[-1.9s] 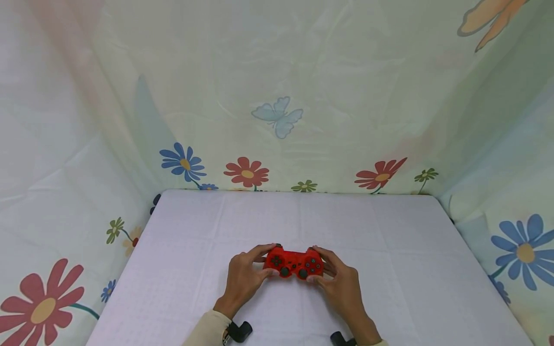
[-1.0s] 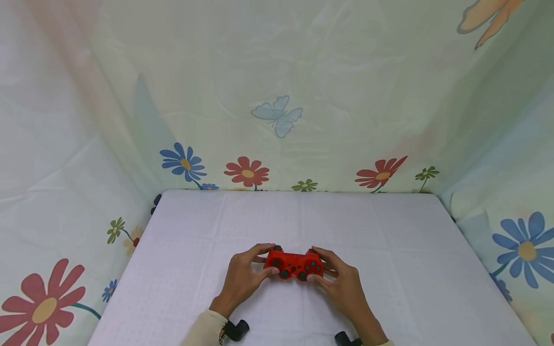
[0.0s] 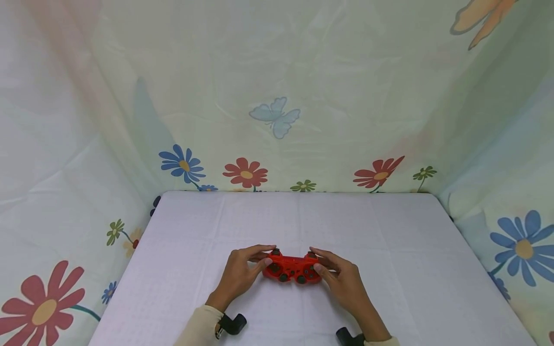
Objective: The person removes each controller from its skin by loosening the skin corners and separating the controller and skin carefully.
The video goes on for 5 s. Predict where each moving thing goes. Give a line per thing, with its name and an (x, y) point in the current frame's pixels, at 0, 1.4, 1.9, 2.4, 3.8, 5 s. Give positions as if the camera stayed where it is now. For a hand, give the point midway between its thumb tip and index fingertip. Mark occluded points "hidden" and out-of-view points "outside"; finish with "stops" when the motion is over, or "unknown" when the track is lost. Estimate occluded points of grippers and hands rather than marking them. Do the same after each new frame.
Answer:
left hand: (287, 254) (283, 260) (284, 261) (285, 261) (287, 266) (287, 266)
right hand: (324, 258) (321, 266) stops

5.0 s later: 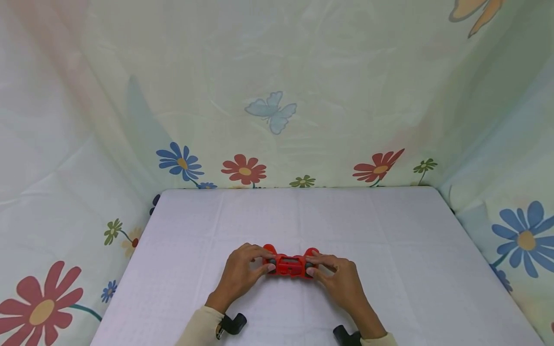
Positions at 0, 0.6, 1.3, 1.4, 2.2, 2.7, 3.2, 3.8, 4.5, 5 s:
left hand: (287, 263) (287, 261) (291, 265) (289, 265) (297, 269) stops
right hand: (319, 265) (319, 265) (310, 269) (306, 268) (312, 274) (312, 274) (315, 271) (318, 275) (322, 274) (322, 272)

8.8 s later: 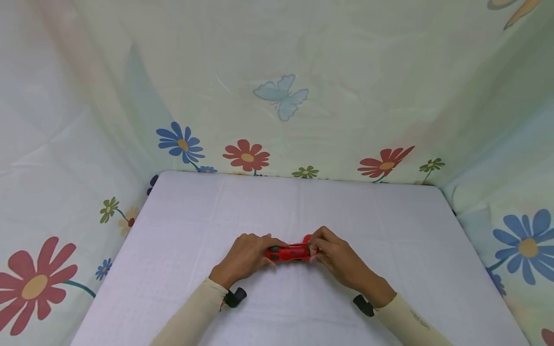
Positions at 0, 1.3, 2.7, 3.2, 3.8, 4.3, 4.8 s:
left hand: (293, 257) (301, 256) (290, 255) (290, 251) (282, 254) (291, 266) (291, 266)

